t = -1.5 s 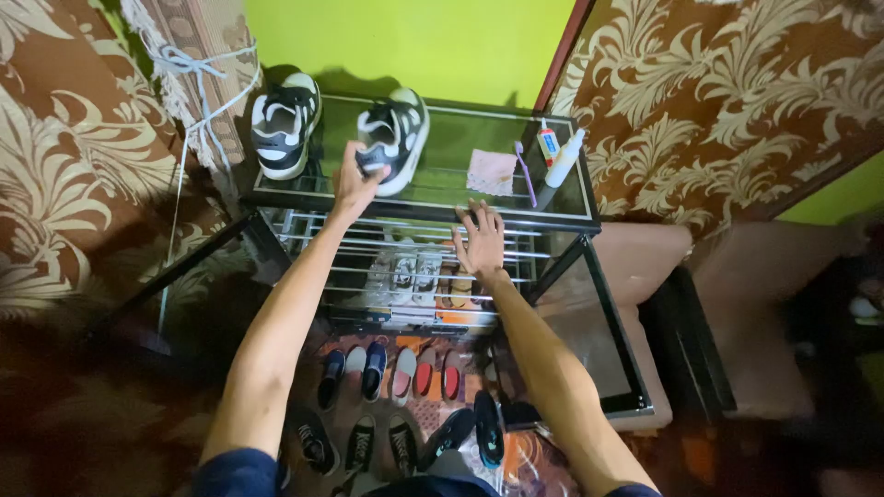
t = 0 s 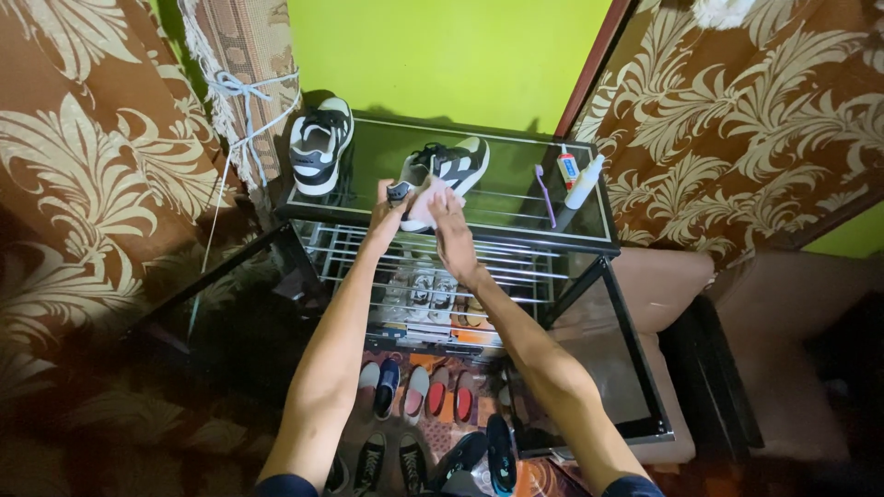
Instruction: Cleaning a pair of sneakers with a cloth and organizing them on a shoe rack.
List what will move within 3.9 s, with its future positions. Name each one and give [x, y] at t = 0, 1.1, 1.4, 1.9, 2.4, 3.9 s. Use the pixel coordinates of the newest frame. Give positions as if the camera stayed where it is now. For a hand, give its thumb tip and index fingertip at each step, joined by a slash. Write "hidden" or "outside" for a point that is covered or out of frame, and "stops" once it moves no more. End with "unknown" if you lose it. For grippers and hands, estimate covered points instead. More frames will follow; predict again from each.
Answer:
black and white sneaker: [442, 173] [441, 181] [436, 195] [429, 194] [430, 191] [440, 191]
pink cloth: [434, 202] [440, 227] [495, 198] [448, 211] [482, 210] [493, 234]
left hand: [415, 191]/[399, 181] [431, 201]/[403, 187] [415, 219]/[394, 192] [401, 222]/[387, 199] [418, 223]/[393, 196] [415, 210]/[404, 197]
right hand: [437, 220]/[428, 198] [447, 242]/[438, 220] [497, 212]/[499, 192] [453, 231]/[452, 206] [484, 223]/[482, 201] [499, 241]/[494, 225]

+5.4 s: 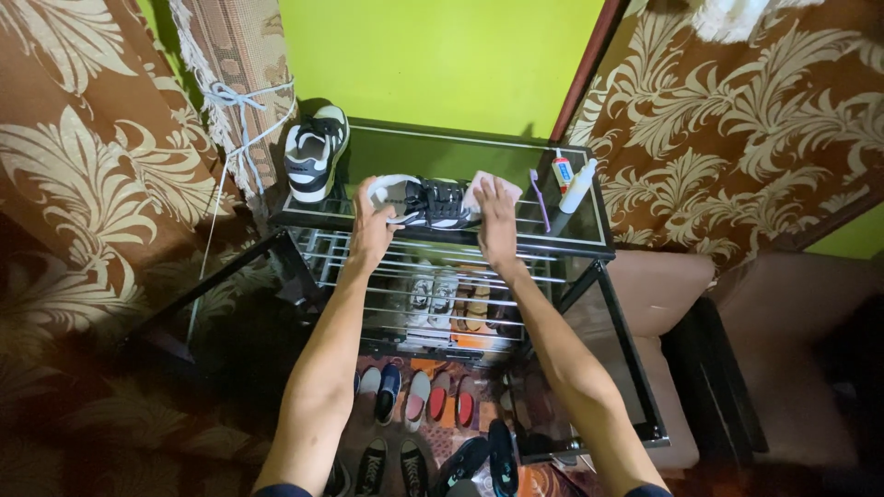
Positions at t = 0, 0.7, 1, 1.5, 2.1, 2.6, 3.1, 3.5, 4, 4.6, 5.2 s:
black and white sneaker: [432, 203] [442, 204] [441, 204] [442, 197] [448, 195] [449, 192] [446, 199] [461, 198] [454, 205] [459, 205] [451, 212]
pink cloth: [492, 192] [530, 193] [526, 193] [526, 202] [515, 206] [471, 228] [520, 228] [529, 203] [502, 199] [442, 242] [506, 212]
left hand: [397, 217]/[376, 179] [405, 224]/[397, 213] [431, 224]/[410, 207] [453, 184]/[415, 187] [461, 184]/[431, 158] [463, 182]/[439, 165] [455, 187]/[437, 161] [473, 187]/[459, 158] [473, 190]/[460, 173] [468, 194]/[457, 179] [472, 197]/[462, 183]
right hand: [489, 211]/[472, 186] [522, 203]/[526, 191] [511, 195]/[529, 184] [510, 198]/[526, 192] [512, 219]/[513, 197] [479, 244]/[462, 227] [519, 235]/[514, 216] [527, 217]/[531, 192] [489, 210]/[504, 181] [440, 263]/[421, 237] [495, 225]/[512, 198]

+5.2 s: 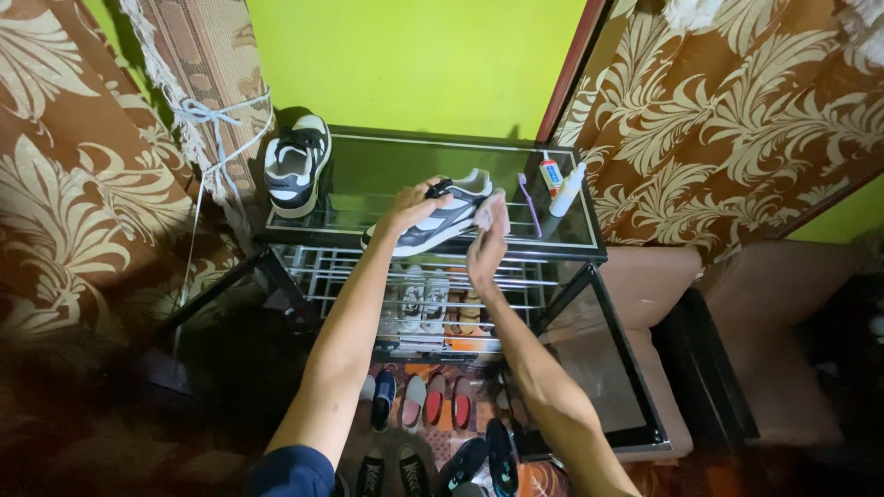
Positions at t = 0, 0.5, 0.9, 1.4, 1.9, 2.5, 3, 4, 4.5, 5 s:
black and white sneaker: [435, 217] [444, 220] [444, 223] [447, 211] [443, 207] [434, 209] [441, 205] [440, 196] stops
pink cloth: [492, 214] [486, 231] [517, 224] [526, 217] [504, 225] [488, 259] [482, 244] [500, 196] [504, 201] [521, 206]
left hand: [457, 201]/[446, 187] [454, 208]/[464, 193] [447, 213]/[470, 203] [442, 196]/[466, 184] [438, 207]/[459, 200] [453, 222]/[447, 219] [454, 217]/[449, 216] [454, 208]/[452, 206] stops
right hand: [482, 227]/[498, 199] [501, 252]/[487, 230] [534, 241]/[523, 219] [544, 241]/[536, 219] [511, 242]/[513, 218] [489, 278]/[473, 256] [478, 269]/[480, 240] [499, 201]/[507, 184] [497, 210]/[496, 178] [482, 243]/[477, 201]

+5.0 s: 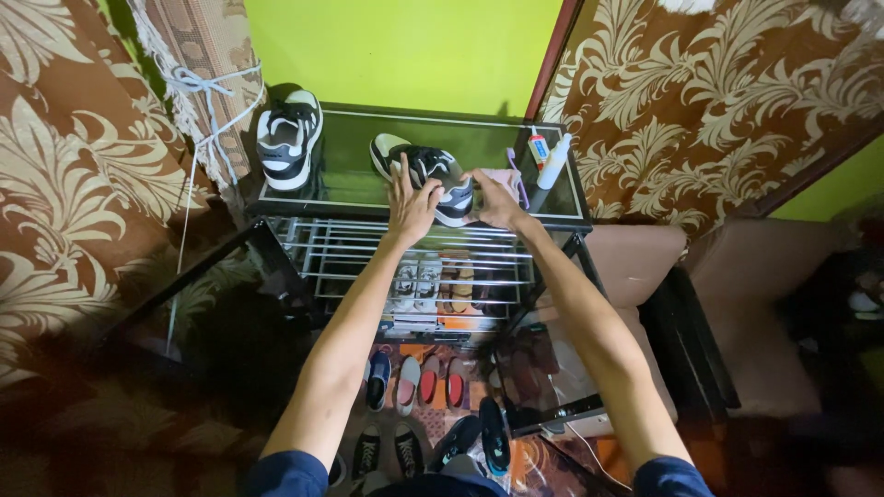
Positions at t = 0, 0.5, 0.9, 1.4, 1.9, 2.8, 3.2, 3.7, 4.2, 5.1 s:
black and white sneaker: [427, 175] [430, 176] [434, 190] [412, 260] [433, 293] [535, 284] [542, 274] [538, 273] [536, 277] [532, 256]
left hand: [441, 188]/[438, 184] [449, 211]/[442, 194] [449, 245]/[442, 228] [436, 329]/[430, 315] [447, 353]/[442, 339] [530, 307]/[530, 289] [537, 285]/[534, 268] [532, 283]/[529, 263] [498, 298]/[508, 275] [379, 252]/[382, 233]
right hand: [465, 223]/[459, 180] [462, 226]/[462, 189] [464, 258]/[466, 225] [448, 332]/[454, 311] [459, 360]/[464, 337] [530, 320]/[546, 296] [537, 304]/[555, 279] [531, 298]/[551, 269] [536, 308]/[559, 273] [459, 265]/[458, 241]

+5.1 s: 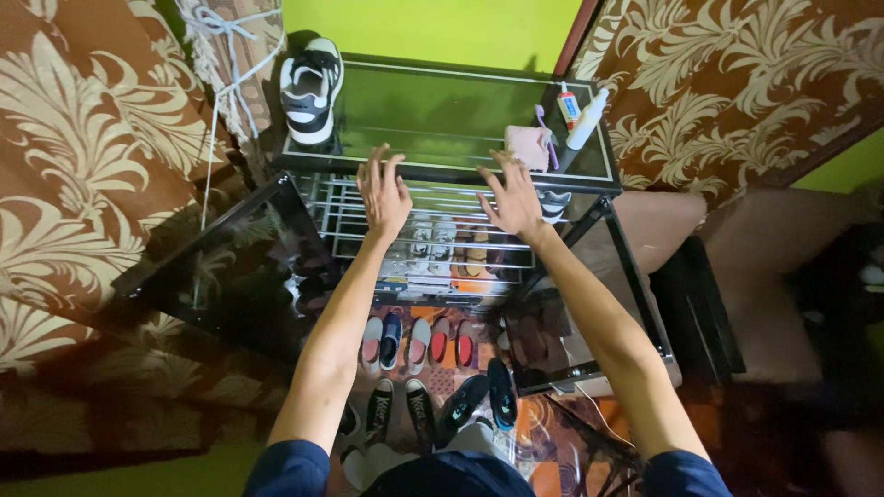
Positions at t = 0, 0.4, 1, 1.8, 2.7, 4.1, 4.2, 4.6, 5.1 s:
black and white sneaker: [311, 90] [311, 90] [321, 71] [333, 71] [411, 97] [408, 98] [409, 99] [398, 92] [406, 96]
pink cloth: [529, 148] [529, 148] [529, 148] [529, 148] [529, 148] [432, 105] [427, 100] [407, 125] [400, 149]
left hand: [398, 177]/[403, 155] [363, 139]/[335, 113] [336, 116]/[317, 78] [340, 97]/[316, 85] [395, 119]/[378, 100] [383, 107]/[372, 105] [383, 106]/[371, 105] [368, 100]/[347, 97] [372, 106]/[350, 101]
right hand: [476, 190]/[477, 166] [446, 168]/[450, 139] [436, 158]/[443, 140] [420, 173]/[432, 137] [470, 154]/[466, 140] [434, 122]/[435, 92] [418, 103]/[426, 80] [400, 139]/[396, 112] [408, 173]/[386, 148]

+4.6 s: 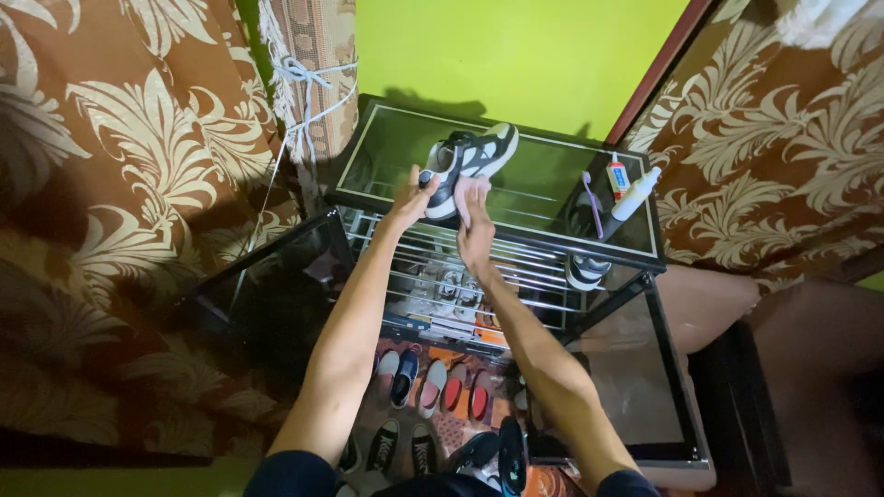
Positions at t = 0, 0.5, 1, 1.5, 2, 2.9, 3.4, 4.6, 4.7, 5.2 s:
pink cloth: [470, 196] [457, 218] [486, 165] [446, 200] [473, 203] [458, 217] [484, 165] [509, 161] [495, 164] [465, 206]
right hand: [464, 214]/[464, 189] [466, 247]/[449, 221] [479, 174]/[490, 151] [453, 225]/[441, 205] [493, 220]/[479, 193] [465, 242]/[448, 225] [476, 178]/[486, 147] [518, 178]/[515, 147] [499, 187]/[494, 153] [479, 234]/[457, 210]

